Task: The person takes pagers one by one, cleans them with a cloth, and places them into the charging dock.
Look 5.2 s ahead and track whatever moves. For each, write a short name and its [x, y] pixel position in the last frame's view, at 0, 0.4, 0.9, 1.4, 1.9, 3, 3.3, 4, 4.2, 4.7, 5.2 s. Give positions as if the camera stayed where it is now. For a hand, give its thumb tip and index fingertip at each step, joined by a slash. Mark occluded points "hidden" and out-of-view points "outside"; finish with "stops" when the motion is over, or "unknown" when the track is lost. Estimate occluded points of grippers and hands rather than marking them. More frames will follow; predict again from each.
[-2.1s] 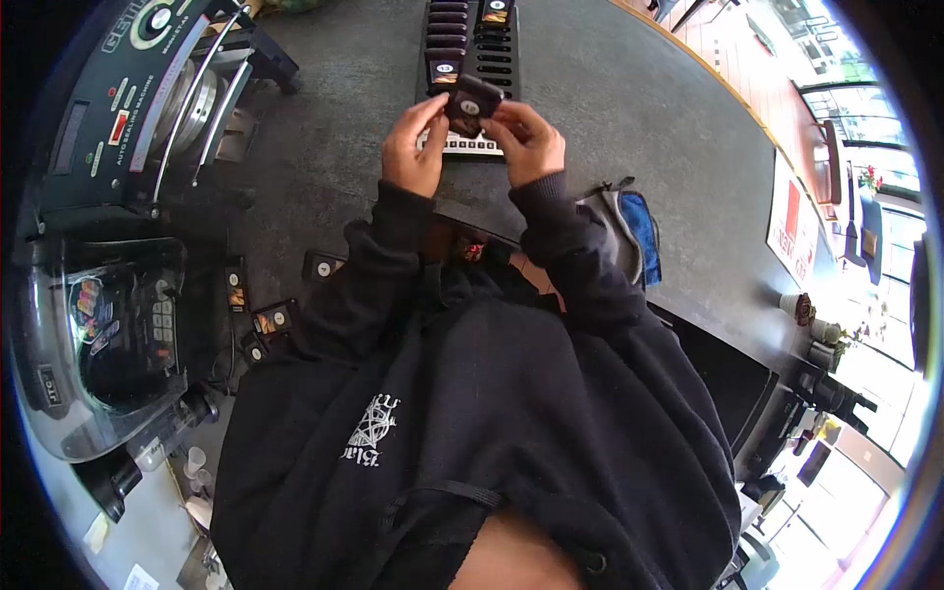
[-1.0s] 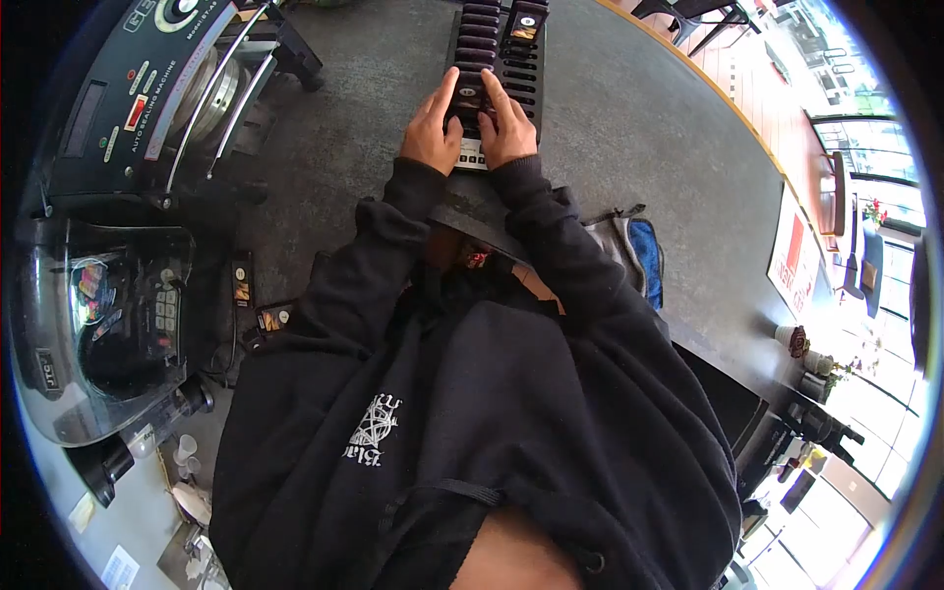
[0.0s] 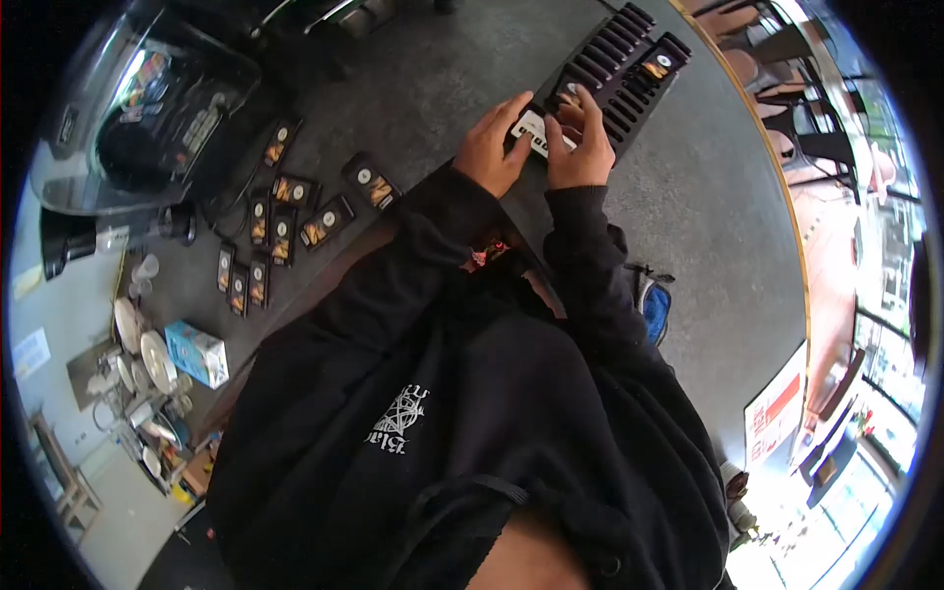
black pager with numbered label: [279, 143] [279, 143] [279, 143] [283, 143] [317, 123] [571, 236] [574, 239] [546, 226] [545, 224] [563, 234] [574, 238]
blue and grey cloth: [651, 304] [651, 304] [651, 304] [651, 304] [651, 304] [651, 304] [651, 304] [595, 277] [596, 278] [622, 269] [615, 307]
left hand: [527, 135]/[526, 88] [419, 172]/[410, 149] [271, 175]/[264, 165] [259, 161]/[258, 158] [305, 148]/[292, 128] [547, 251]/[551, 213] [546, 254]/[554, 212] [545, 241]/[552, 187] [547, 241]/[551, 187] [544, 248]/[554, 208] [549, 253]/[559, 227]
right hand: [551, 118]/[583, 89] [462, 142]/[467, 126] [326, 140]/[332, 135] [291, 128]/[296, 109] [337, 110]/[343, 96] [603, 247]/[611, 238] [601, 260]/[624, 244] [546, 251]/[556, 235] [548, 248]/[559, 229] [601, 228]/[623, 215] [588, 282]/[600, 264]

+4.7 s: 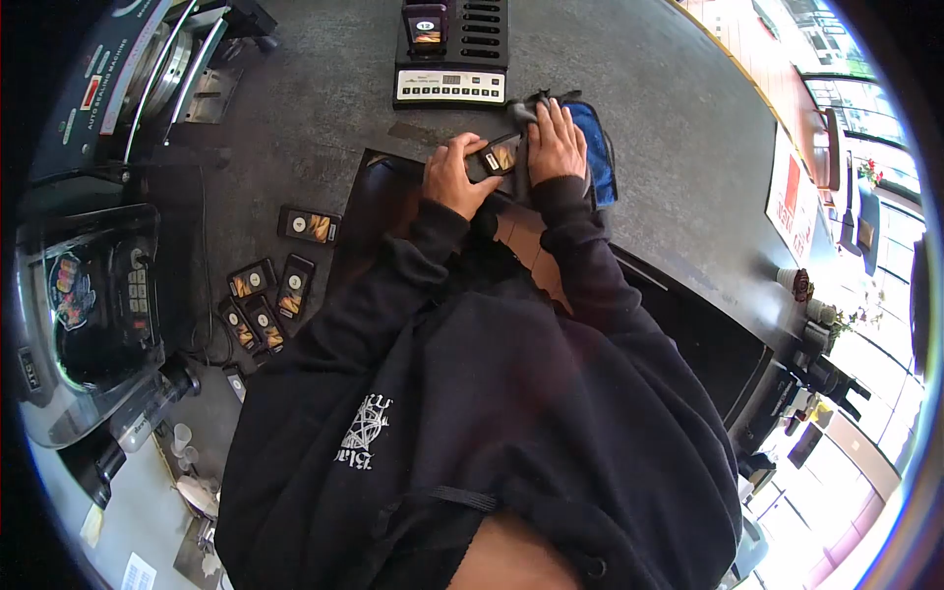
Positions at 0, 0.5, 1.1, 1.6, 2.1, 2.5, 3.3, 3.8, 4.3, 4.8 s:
black pager with numbered label: [501, 155] [514, 152] [522, 148] [495, 159] [486, 153] [515, 139] [525, 138] [510, 122] [440, 42] [428, 43]
blue and grey cloth: [575, 150] [590, 186] [585, 163] [575, 155] [567, 163] [563, 181] [602, 185] [600, 165] stops
left hand: [494, 178]/[477, 137] [501, 179]/[493, 151] [514, 165]/[505, 155] [499, 165]/[490, 147] [492, 171]/[483, 151] [486, 169]/[485, 149] [523, 165]/[515, 136] [475, 131]/[492, 121] [417, 61]/[413, 21] [411, 60]/[408, 16]
right hand: [532, 127]/[542, 104] [552, 181]/[552, 159] [561, 138]/[569, 124] [531, 134]/[538, 108] [510, 165]/[507, 134] [520, 189]/[513, 174] [567, 152]/[577, 136] [541, 114]/[540, 98] [463, 38]/[464, 16] [450, 36]/[443, 15]

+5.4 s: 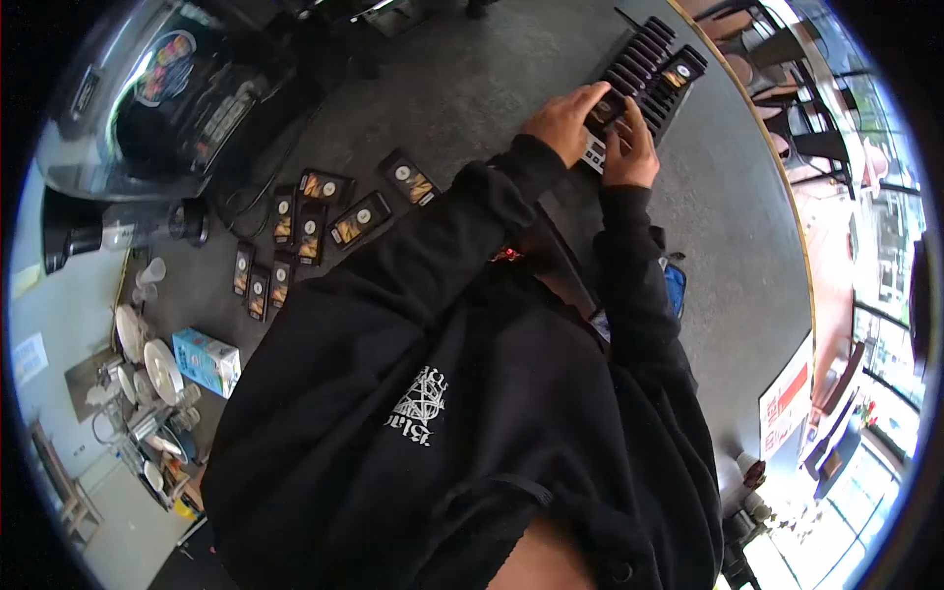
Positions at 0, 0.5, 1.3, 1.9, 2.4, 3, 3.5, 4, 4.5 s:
black pager with numbered label: [258, 292] [258, 292] [258, 292] [257, 291] [270, 244] [468, 187] [581, 213] [592, 219] [591, 220]
blue and grey cloth: [671, 286] [671, 286] [671, 286] [671, 286] [671, 286] [671, 286] [671, 286] [659, 306] [635, 281]
left hand: [583, 122]/[605, 80] [510, 176]/[515, 146] [262, 287]/[261, 285] [256, 314]/[243, 313] [275, 267]/[248, 258] [447, 213]/[435, 175] [557, 222]/[566, 189] [565, 233]/[573, 195] [564, 238]/[574, 189]
right hand: [614, 131]/[628, 100] [558, 132]/[579, 106] [293, 245]/[293, 234] [269, 288]/[262, 271] [288, 232]/[282, 214] [508, 194]/[518, 178] [601, 233]/[615, 224] [635, 261]/[656, 248] [618, 260]/[631, 245]

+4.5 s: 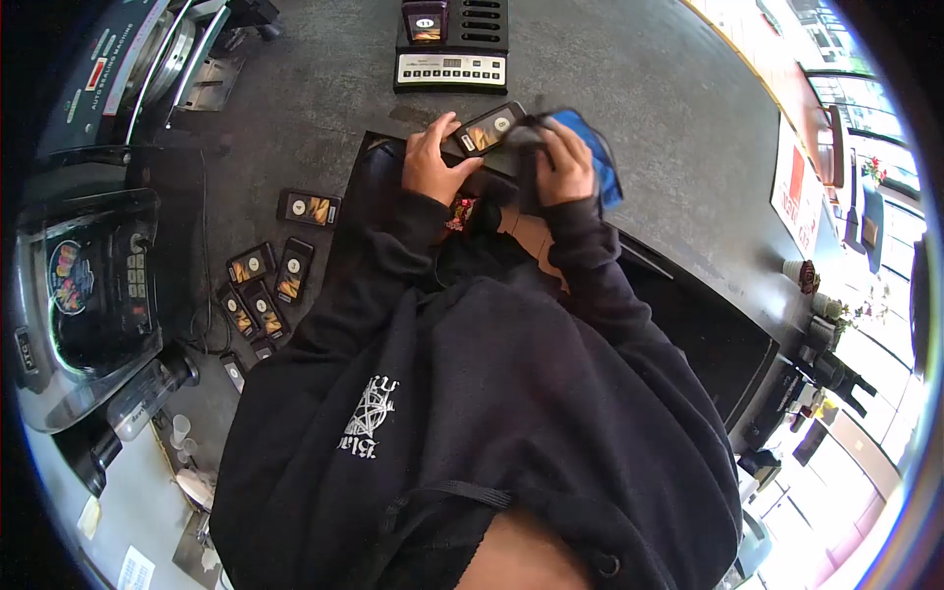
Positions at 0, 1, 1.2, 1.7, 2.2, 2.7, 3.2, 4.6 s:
black pager with numbered label: [488, 130] [484, 137] [493, 135] [513, 138] [497, 144] [480, 150] [456, 153] [494, 136]
blue and grey cloth: [572, 158] [555, 138] [573, 141] [584, 141] [572, 142] [562, 147] [543, 149] [586, 164]
left hand: [475, 162]/[451, 113] [475, 159]/[456, 127] [477, 163]/[465, 135] [495, 159]/[486, 143] [477, 138]/[466, 133] [479, 170]/[459, 127] [478, 167]/[441, 126] [467, 152]/[472, 140]
right hand: [538, 149]/[539, 127] [510, 124]/[513, 102] [536, 124]/[539, 104] [561, 114]/[567, 99] [525, 120]/[534, 99] [505, 136]/[515, 110] [494, 176]/[480, 157] [513, 152]/[514, 140]

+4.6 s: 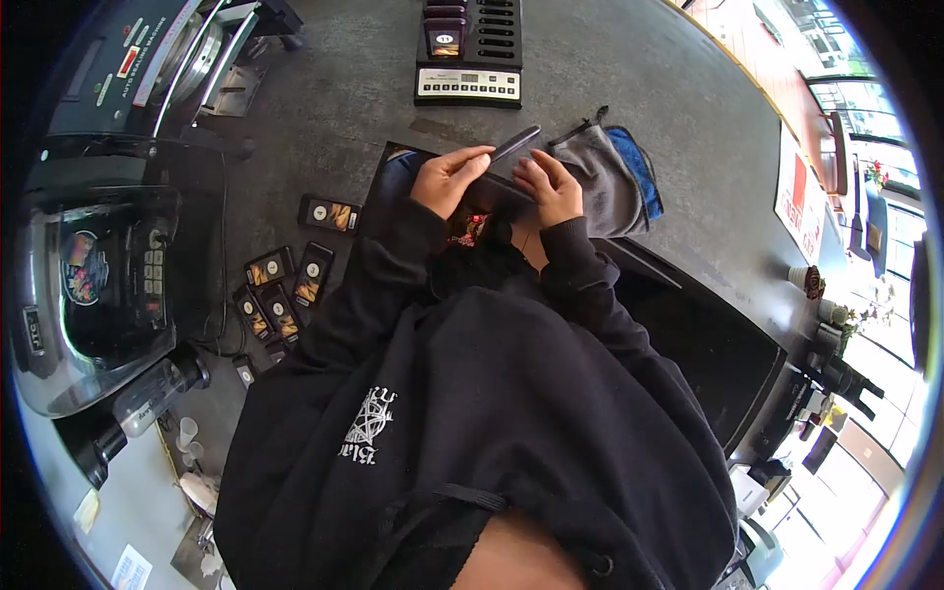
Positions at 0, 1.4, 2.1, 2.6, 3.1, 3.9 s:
black pager with numbered label: [510, 147] outside outside outside outside outside
left hand: [486, 162]/[489, 152] outside outside outside [534, 31]/[525, 2] [298, 279]/[296, 268]
right hand: [528, 164]/[528, 152] outside outside outside [527, 11]/outside [328, 233]/[325, 224]

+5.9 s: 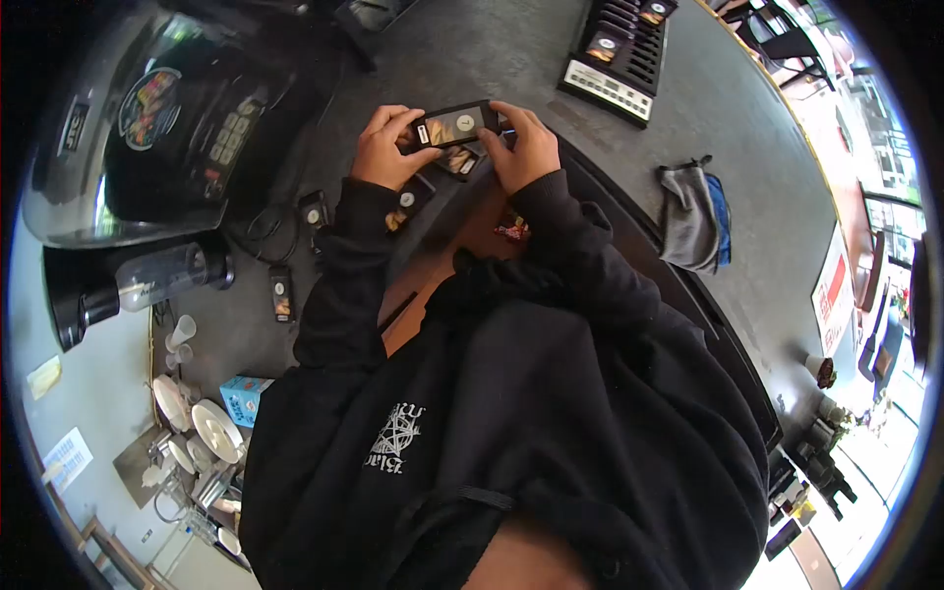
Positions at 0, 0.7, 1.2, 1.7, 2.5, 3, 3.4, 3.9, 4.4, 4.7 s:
black pager with numbered label: [453, 127] [626, 149] [643, 159] [644, 158] [614, 152] [632, 157] [635, 158] [665, 179] [642, 162] [638, 164]
blue and grey cloth: [695, 217] [695, 217] [723, 214] [705, 220] [671, 179] [685, 175] [686, 200] [699, 211] [693, 187] [691, 187]
left hand: [438, 152]/[423, 111] [611, 166]/[604, 131] [629, 177]/[620, 146] [625, 180]/[625, 138] [618, 174]/[612, 123] [623, 178]/[618, 138] [625, 174]/[627, 150] [650, 196]/[646, 177] [636, 156]/[629, 150] [635, 173]/[628, 155]
right hand: [484, 131]/[493, 103] [651, 151]/[657, 139] [667, 168]/[676, 150] [678, 198]/[689, 187] [629, 158]/[633, 142] [663, 144]/[673, 133] [655, 176]/[664, 159] [693, 190]/[700, 182] [670, 155]/[679, 146] [663, 155]/[670, 142]

